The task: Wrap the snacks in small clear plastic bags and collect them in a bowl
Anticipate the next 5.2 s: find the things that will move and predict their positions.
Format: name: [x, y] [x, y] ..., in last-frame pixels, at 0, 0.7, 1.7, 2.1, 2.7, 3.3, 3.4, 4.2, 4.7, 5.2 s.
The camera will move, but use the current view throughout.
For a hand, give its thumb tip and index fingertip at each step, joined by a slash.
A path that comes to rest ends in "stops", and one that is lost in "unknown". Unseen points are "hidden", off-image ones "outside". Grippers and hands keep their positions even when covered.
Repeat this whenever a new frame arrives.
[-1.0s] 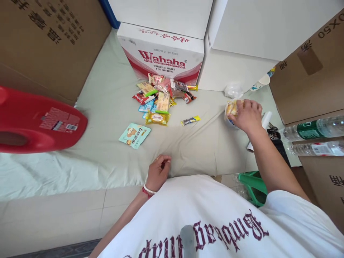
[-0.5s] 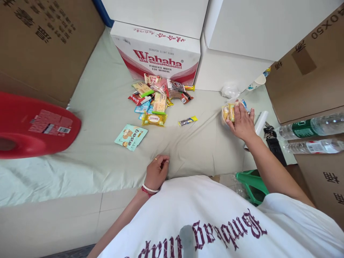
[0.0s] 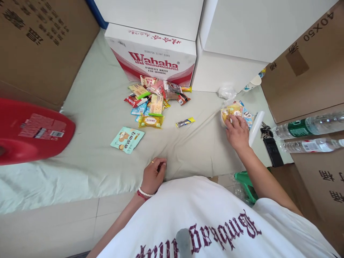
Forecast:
clear bowl of wrapped snacks: [234, 114] [257, 94] stops
small clear plastic bag: hidden [230, 104] [230, 104] [225, 107] [190, 147] [188, 149] [190, 150] [181, 148] [176, 144] [187, 138]
left hand: [164, 164]/[167, 163] [165, 164]/[168, 163] [164, 160]/[167, 159] [156, 168]/[160, 168] [189, 153]/[188, 156] [181, 154]/[179, 156] [177, 155]/[175, 158] [171, 156]/[167, 154] [139, 135]/[132, 132] [191, 154]/[186, 155]
right hand: [227, 128]/[224, 119] [255, 104]/[251, 102] [225, 111]/[224, 113] [224, 108]/[221, 111] [194, 151]/[189, 149] [193, 154]/[194, 153] [201, 152]/[203, 152] [197, 148]/[198, 148] [205, 159]/[205, 160] [198, 162]/[197, 162]

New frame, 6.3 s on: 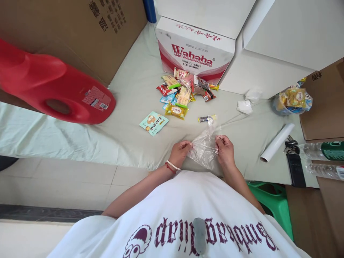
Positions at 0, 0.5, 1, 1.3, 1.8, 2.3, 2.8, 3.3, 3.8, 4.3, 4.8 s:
yellow wrapped cake snack: [176, 111] [176, 111] [176, 111] [176, 111] [176, 111] [176, 111] [170, 109] [209, 134] [212, 137] [211, 142] [209, 142]
left hand: [194, 144]/[194, 148] [177, 140]/[175, 143] [181, 131]/[180, 132] [195, 127]/[193, 132] [190, 136]/[192, 133] [197, 148]/[196, 133] [193, 147]/[189, 131] [193, 147]/[189, 130] [193, 146]/[189, 129] [189, 145]/[197, 137] [189, 146]/[193, 134]
right hand: [216, 137]/[217, 139] [226, 140]/[227, 142] [226, 142]/[224, 142] [230, 145]/[228, 144] [227, 144]/[225, 145] [214, 142]/[211, 134] [174, 114]/[170, 106] [211, 125]/[206, 125] [211, 142]/[209, 132] [223, 152]/[218, 145] [209, 147]/[207, 138]

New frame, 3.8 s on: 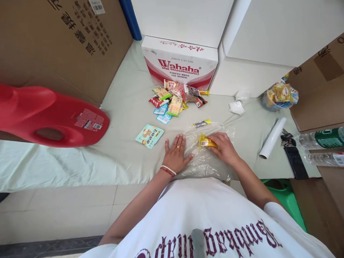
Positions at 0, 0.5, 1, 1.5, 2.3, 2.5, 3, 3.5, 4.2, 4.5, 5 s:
small clear plastic bag: [207, 151] [207, 151] [207, 151] [206, 150] [202, 138] [205, 139] [207, 141] [199, 144] [198, 144] [209, 144] [210, 148]
yellow wrapped cake snack: [209, 142] [208, 148] [207, 147] [210, 149] [206, 145] [206, 145] [207, 146] [199, 145] [198, 145] [206, 145] [208, 146]
left hand: [192, 154]/[186, 137] [188, 153]/[195, 144] [188, 154]/[190, 141] [185, 172]/[190, 161] [196, 154]/[204, 149] [205, 148]/[210, 144] [204, 148]/[210, 144] [193, 138]/[194, 124] [190, 140]/[187, 136] [204, 144]/[207, 144] [207, 144]/[206, 143]
right hand: [208, 147]/[205, 138] [221, 156]/[216, 149] [208, 152]/[204, 144] [224, 173]/[219, 171] [219, 141]/[222, 146] [219, 133]/[220, 134] [209, 132]/[209, 133] [209, 152]/[197, 150] [205, 154]/[201, 154] [205, 151]/[200, 151] [219, 152]/[221, 150]

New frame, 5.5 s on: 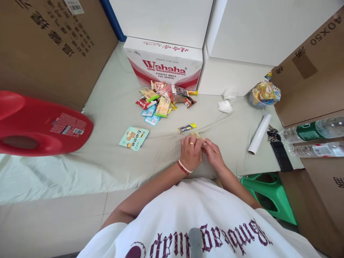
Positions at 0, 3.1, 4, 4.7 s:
small clear plastic bag: [197, 138] [271, 74] [273, 78] [273, 78]
yellow wrapped cake snack: [196, 137] [271, 75] [273, 78] [273, 78]
small clear plastic bag: [225, 107] [225, 107] [191, 148] [185, 147]
left hand: [201, 148]/[202, 141] [152, 176]/[154, 172] [190, 154]/[184, 148] [181, 152]/[181, 151]
right hand: [203, 142]/[197, 142] [257, 91]/[261, 85] [191, 154]/[193, 155] [183, 154]/[183, 152]

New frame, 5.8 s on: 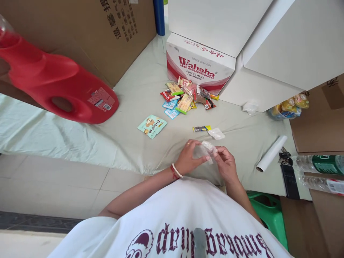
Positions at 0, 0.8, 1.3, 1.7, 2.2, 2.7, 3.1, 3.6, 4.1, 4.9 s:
small clear plastic bag: [209, 150] [203, 147] [200, 153] [209, 156] [213, 155] [210, 148] [201, 146] [199, 144] [200, 145] [200, 150]
left hand: [205, 154]/[201, 148] [188, 140]/[185, 143] [201, 154]/[198, 158] [194, 151]/[194, 143] [203, 154]/[197, 155] [206, 155]/[200, 157] [185, 138]/[179, 141] [181, 130]/[177, 132] [176, 134]/[171, 125] [182, 145]/[179, 155]
right hand: [216, 153]/[215, 154] [227, 152]/[228, 155] [205, 152]/[203, 152] [215, 146]/[216, 150] [224, 143]/[225, 146] [213, 155]/[211, 153] [225, 147]/[224, 149] [226, 143]/[227, 145] [226, 142]/[226, 145] [223, 132]/[225, 134]

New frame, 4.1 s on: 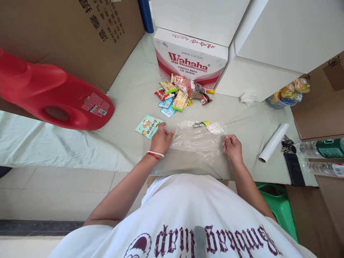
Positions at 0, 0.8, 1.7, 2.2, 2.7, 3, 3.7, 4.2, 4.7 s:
small clear plastic bag: [198, 141] [199, 146] [198, 145] [198, 145] [198, 145] [197, 146] [204, 146] [200, 146] [200, 146]
folded clear plastic bag: [216, 128] [216, 128] [202, 108] [226, 100] stops
gray and yellow snack stick: [200, 125] [200, 125] [197, 107] stops
dark brown and white snack packet: [198, 87] [198, 87] [198, 87] [198, 87] [198, 87] [198, 87] [198, 87] [197, 87] [206, 84]
left hand: [174, 132]/[168, 124] [180, 143]/[178, 153] [179, 167]/[185, 146] [178, 162]/[185, 139] [163, 144]/[174, 136] [187, 146]/[190, 146] [193, 151]/[188, 135] stops
right hand: [225, 136]/[226, 139] [222, 126]/[224, 127] [204, 112]/[204, 111] [224, 119]/[223, 116] [228, 152]/[227, 142] [212, 158]/[208, 150] [227, 128]/[226, 129] [198, 98]/[200, 93] [203, 85]/[204, 81]

